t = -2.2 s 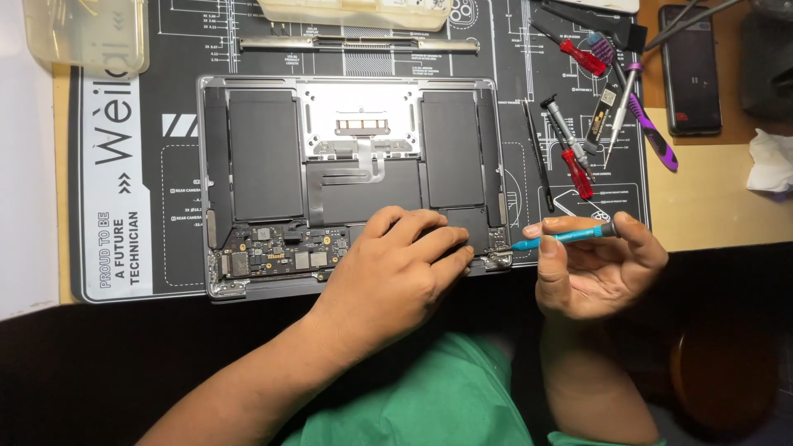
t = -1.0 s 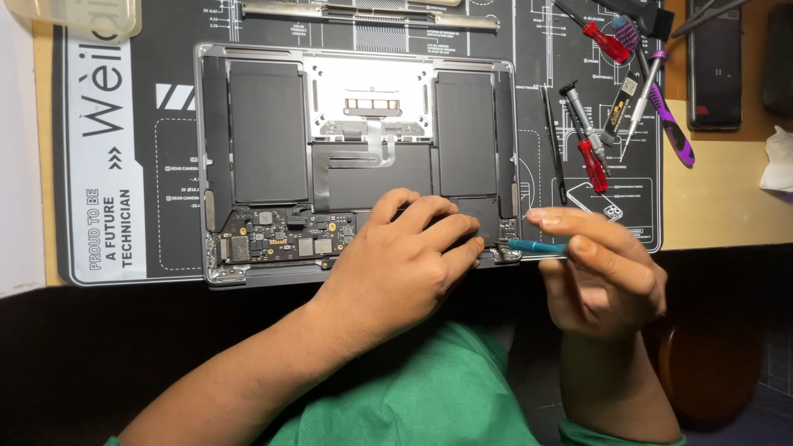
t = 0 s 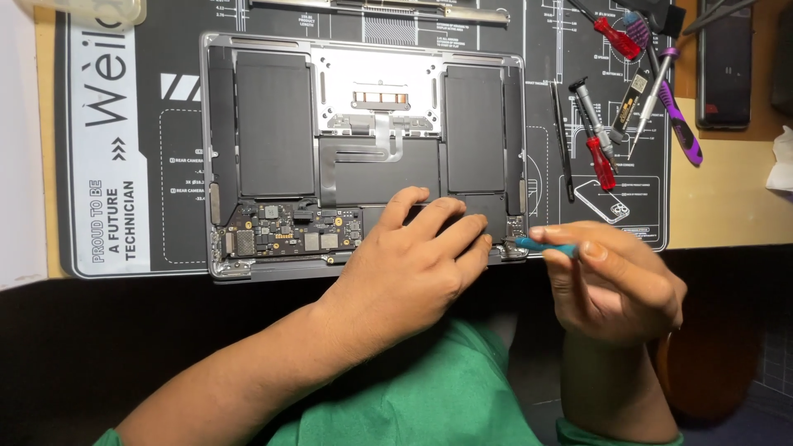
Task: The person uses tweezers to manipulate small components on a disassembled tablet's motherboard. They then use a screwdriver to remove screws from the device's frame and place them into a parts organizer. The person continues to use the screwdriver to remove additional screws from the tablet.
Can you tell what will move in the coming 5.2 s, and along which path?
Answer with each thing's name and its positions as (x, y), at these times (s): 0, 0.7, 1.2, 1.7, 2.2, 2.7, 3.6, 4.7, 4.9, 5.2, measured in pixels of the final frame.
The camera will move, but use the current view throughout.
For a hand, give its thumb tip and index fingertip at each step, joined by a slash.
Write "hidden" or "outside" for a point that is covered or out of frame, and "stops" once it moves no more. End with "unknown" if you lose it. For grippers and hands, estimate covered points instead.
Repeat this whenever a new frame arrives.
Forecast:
blue precision screwdriver: (545, 247) (557, 241) (555, 243) (552, 235) (577, 232) (584, 240) (512, 260) (379, 251) stops
left hand: (461, 245)/(474, 242) (457, 244)/(472, 245) (460, 244)/(468, 248) (465, 247)/(474, 241) (487, 258)/(474, 248) (503, 240)/(486, 251) (355, 269)/(344, 286) (317, 248)/(309, 270) (314, 249)/(307, 271) (321, 251)/(309, 269)
right hand: (554, 253)/(592, 257) (559, 256)/(607, 254) (559, 241)/(608, 252) (538, 245)/(598, 236) (574, 238)/(646, 229) (583, 242)/(664, 234) (521, 266)/(600, 247) (389, 260)/(434, 241) (389, 264)/(431, 252) (395, 265)/(442, 251)

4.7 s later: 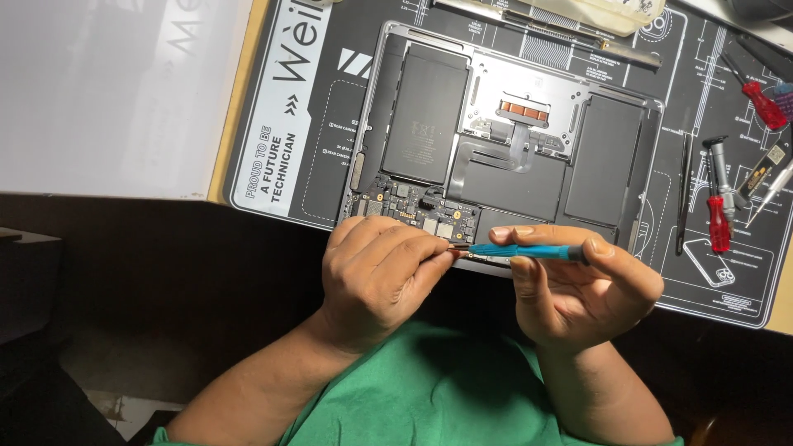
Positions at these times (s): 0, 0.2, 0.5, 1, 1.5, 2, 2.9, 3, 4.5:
blue precision screwdriver: (523, 251) (521, 258) (521, 256) (523, 252) (524, 246) (542, 242) (517, 245) (516, 245) (496, 242)
left hand: (453, 234)/(440, 253) (450, 235)/(438, 253) (456, 239)/(441, 251) (457, 240)/(442, 252) (457, 243)/(442, 255) (462, 252)/(450, 246) (457, 249)/(452, 235) stops
right hand: (524, 262)/(594, 254) (525, 266)/(593, 263) (530, 269)/(599, 265) (528, 264)/(600, 255) (527, 254)/(600, 242) (538, 249)/(612, 249) (516, 249)/(580, 248) (516, 250)/(579, 249) (500, 249)/(533, 247)

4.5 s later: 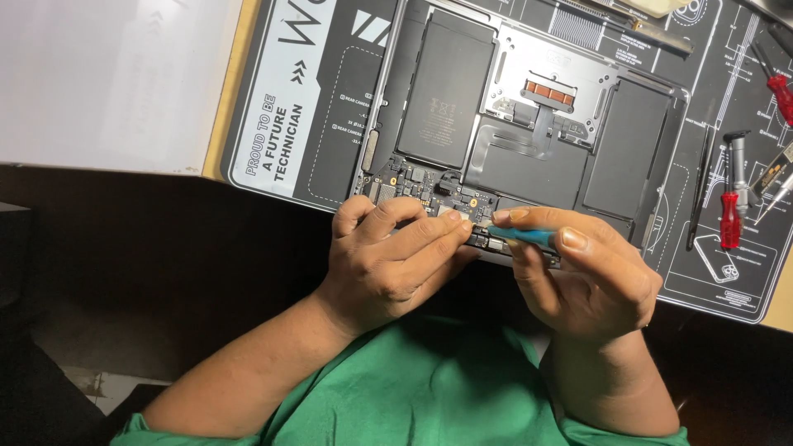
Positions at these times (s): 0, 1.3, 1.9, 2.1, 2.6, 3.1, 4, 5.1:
blue precision screwdriver: (523, 234) (524, 234) (516, 229) (520, 230) (522, 230) (517, 226) (506, 238) (679, 274)
right hand: (523, 240)/(568, 242) (532, 250)/(565, 236) (531, 246)/(559, 226) (521, 250)/(564, 225) (525, 238)/(566, 224) (532, 237)/(564, 227) (525, 256)/(529, 243) (703, 288)/(736, 281)

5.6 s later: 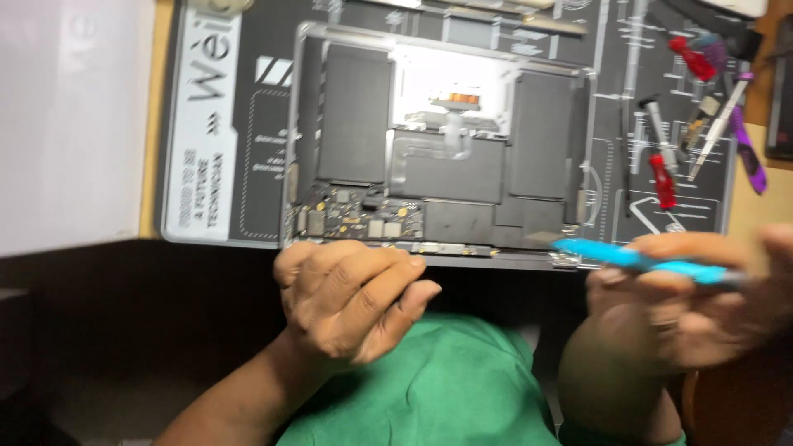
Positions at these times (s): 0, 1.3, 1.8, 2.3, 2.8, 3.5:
blue precision screwdriver: (642, 261) (720, 138) (679, 133) stops
red-handled screwdriver: (662, 180) (662, 180) (655, 164) (700, 208) (505, 310) (509, 310)
left hand: (437, 280)/(421, 261) (449, 268)/(462, 247) (465, 275)/(477, 265) (465, 283)/(465, 268) (491, 308)/(479, 268) (476, 315)/(473, 305)
right hand: (663, 278)/(740, 252) (715, 150)/(727, 169) (649, 173)/(661, 173) (680, 200)/(686, 197) (511, 332)/(507, 314) (538, 326)/(549, 302)

